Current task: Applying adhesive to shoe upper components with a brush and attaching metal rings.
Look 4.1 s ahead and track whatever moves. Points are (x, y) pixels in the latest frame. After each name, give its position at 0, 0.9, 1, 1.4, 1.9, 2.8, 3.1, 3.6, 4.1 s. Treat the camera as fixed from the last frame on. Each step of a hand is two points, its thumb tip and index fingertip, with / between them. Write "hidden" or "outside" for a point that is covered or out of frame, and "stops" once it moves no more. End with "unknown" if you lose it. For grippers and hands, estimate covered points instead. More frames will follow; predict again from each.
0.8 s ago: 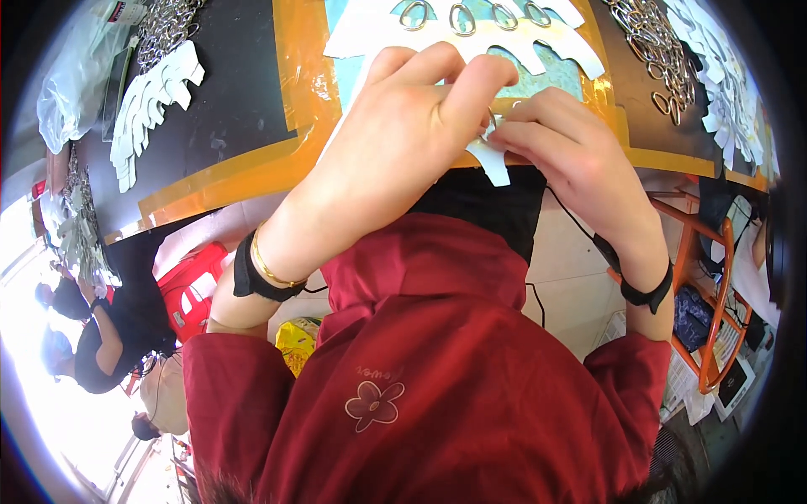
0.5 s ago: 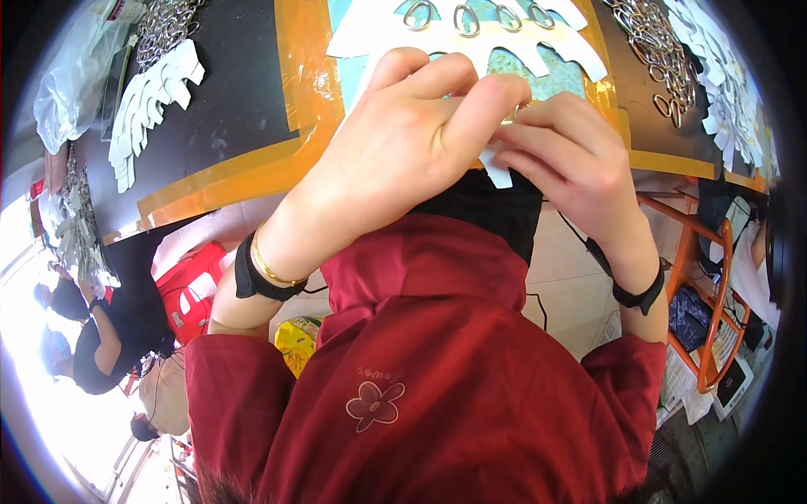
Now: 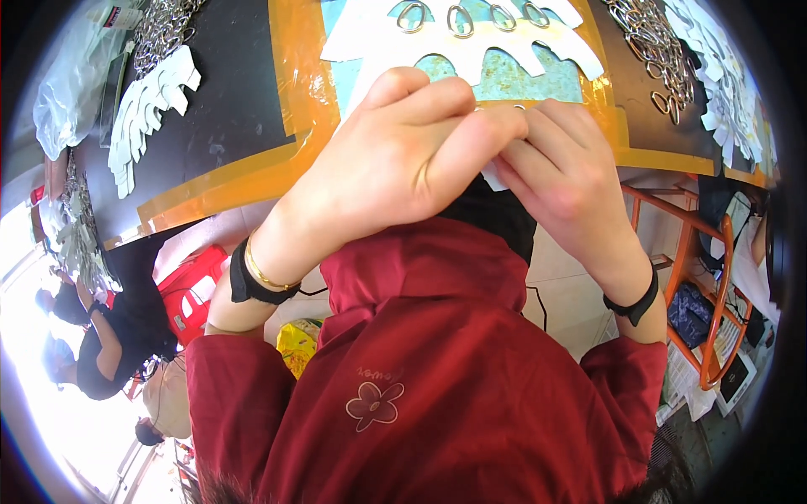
white shoe upper piece with metal rings: (477, 151) (457, 154) (455, 154) (460, 155) (465, 155) (459, 154) (461, 154) (454, 150) (441, 147)
left hand: (469, 154)/(509, 123) (439, 154)/(462, 137) (440, 157)/(460, 137) (441, 161)/(465, 138) (438, 149)/(458, 137) (417, 147)/(448, 143) (419, 159)/(449, 140) (410, 169)/(437, 148) (417, 189)/(425, 195)
right hand: (499, 160)/(508, 146) (499, 168)/(495, 145) (501, 169)/(493, 143) (505, 166)/(492, 136) (503, 161)/(492, 137) (503, 174)/(499, 150) stops

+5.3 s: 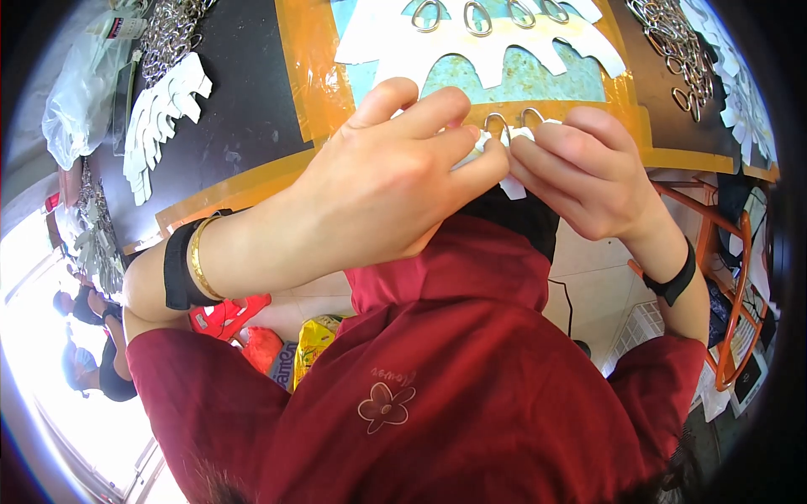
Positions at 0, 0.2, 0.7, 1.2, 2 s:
left hand: (420, 182)/(483, 152) (420, 179)/(486, 154) (422, 183)/(481, 163) (419, 193)/(474, 168) (416, 209)/(477, 165)
right hand: (533, 178)/(518, 155) (530, 176)/(514, 156) (531, 177)/(521, 157) (527, 187)/(508, 156) (517, 202)/(508, 162)

